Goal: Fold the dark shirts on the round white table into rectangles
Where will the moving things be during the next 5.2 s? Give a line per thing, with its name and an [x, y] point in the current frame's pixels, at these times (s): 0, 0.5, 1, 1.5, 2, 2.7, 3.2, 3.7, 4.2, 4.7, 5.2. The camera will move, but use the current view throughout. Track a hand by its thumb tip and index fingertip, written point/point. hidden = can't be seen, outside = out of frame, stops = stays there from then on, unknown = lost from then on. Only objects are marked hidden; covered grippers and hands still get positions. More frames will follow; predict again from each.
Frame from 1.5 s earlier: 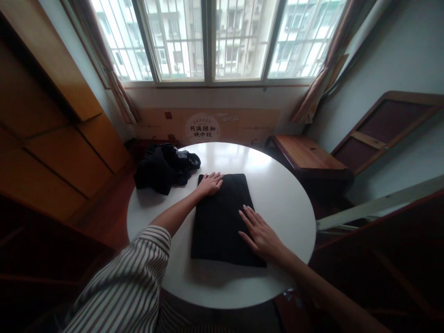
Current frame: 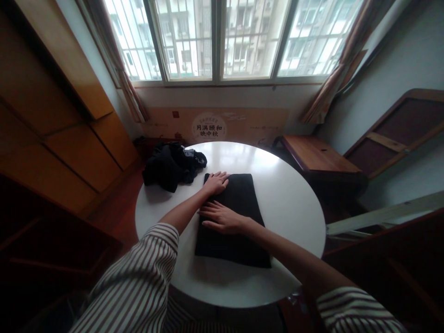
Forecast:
plain black folded shirt: [233, 213] [233, 213] [233, 213] [234, 220] [246, 227] [234, 206] [236, 207] [229, 213] [226, 223] [226, 222] [228, 219]
left hand: [228, 181]/[230, 174] [229, 181]/[231, 175] [203, 192]/[205, 185] [215, 212]/[215, 191] [202, 202]/[198, 177] [211, 196]/[201, 185] [219, 190]/[218, 185] [198, 224]/[210, 221] [210, 201]/[208, 202] [219, 193]/[223, 195] [213, 210]/[212, 196]
right hand: [203, 228]/[196, 216] [200, 288]/[185, 275] [264, 230]/[261, 218] [245, 208]/[251, 211] [281, 206]/[273, 200] [252, 197]/[255, 190] [250, 193]/[251, 189] [264, 224]/[250, 221] [223, 225]/[217, 207] [222, 225]/[227, 202] [239, 209]/[244, 195]

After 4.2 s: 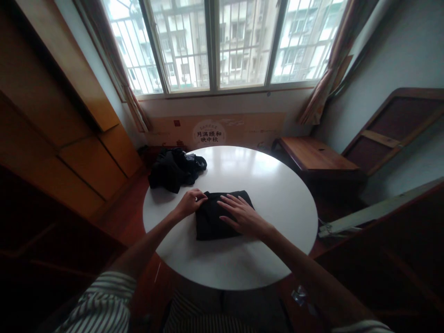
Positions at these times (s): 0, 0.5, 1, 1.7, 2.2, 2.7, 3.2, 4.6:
plain black folded shirt: [223, 215] [224, 215] [227, 214] [222, 207] [235, 217] [236, 228] [234, 227] [233, 224]
left hand: [210, 199]/[209, 200] [218, 191]/[221, 193] [214, 208]/[213, 195] [203, 196]/[208, 194] [206, 185]/[215, 194] [216, 195]/[229, 199] [210, 191]/[226, 198] [238, 234]/[239, 212]
right hand: [222, 219]/[216, 203] [221, 220]/[225, 200] [237, 206]/[242, 194] [226, 214]/[217, 208] unknown

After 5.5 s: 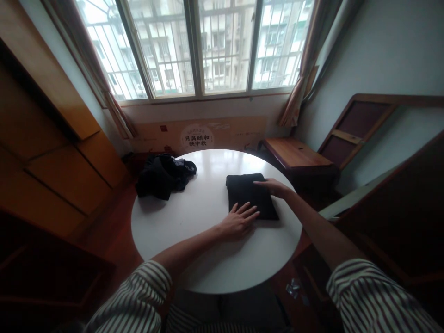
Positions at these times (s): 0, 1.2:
plain black folded shirt: [250, 195] [273, 188]
left hand: [255, 228]/[262, 213] [254, 233]/[260, 233]
right hand: [254, 181]/[256, 181] [236, 194]/[241, 182]

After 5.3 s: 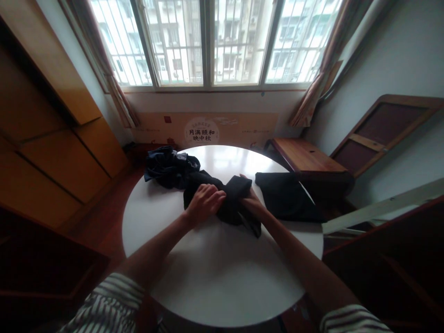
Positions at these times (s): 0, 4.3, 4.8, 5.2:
black polo shirt with white stripes: [225, 198] [224, 203] [228, 187] [225, 186]
right hand: [234, 196]/[235, 177] [269, 141]/[270, 142] [257, 240]/[257, 217] [283, 226]/[266, 217]

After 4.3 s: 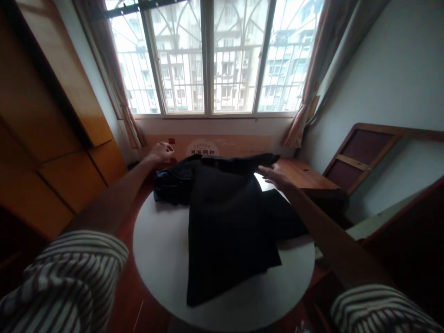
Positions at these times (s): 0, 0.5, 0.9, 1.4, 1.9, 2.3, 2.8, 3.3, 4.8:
black polo shirt with white stripes: [225, 217] [228, 203] [226, 202] [225, 230] stops
right hand: [260, 164]/[261, 164] [256, 253]/[255, 231] [277, 237]/[262, 229] [258, 252]/[250, 256] [185, 307]/[185, 281] [182, 330]/[181, 317] [274, 246]/[278, 243] [258, 220]/[258, 211] unknown

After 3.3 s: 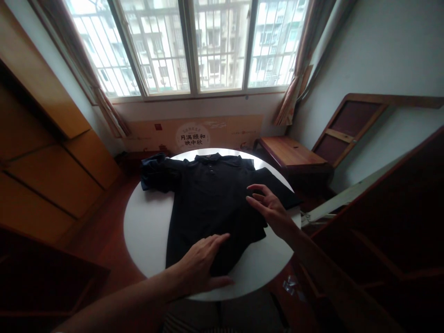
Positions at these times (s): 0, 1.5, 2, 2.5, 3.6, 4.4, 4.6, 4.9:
left hand: [232, 285]/[230, 235] [251, 272]/[269, 258] [255, 275]/[271, 266] [256, 277]/[270, 267] [257, 280]/[272, 268] [256, 278]/[274, 270] [254, 278]/[272, 268] [248, 254]/[256, 245]

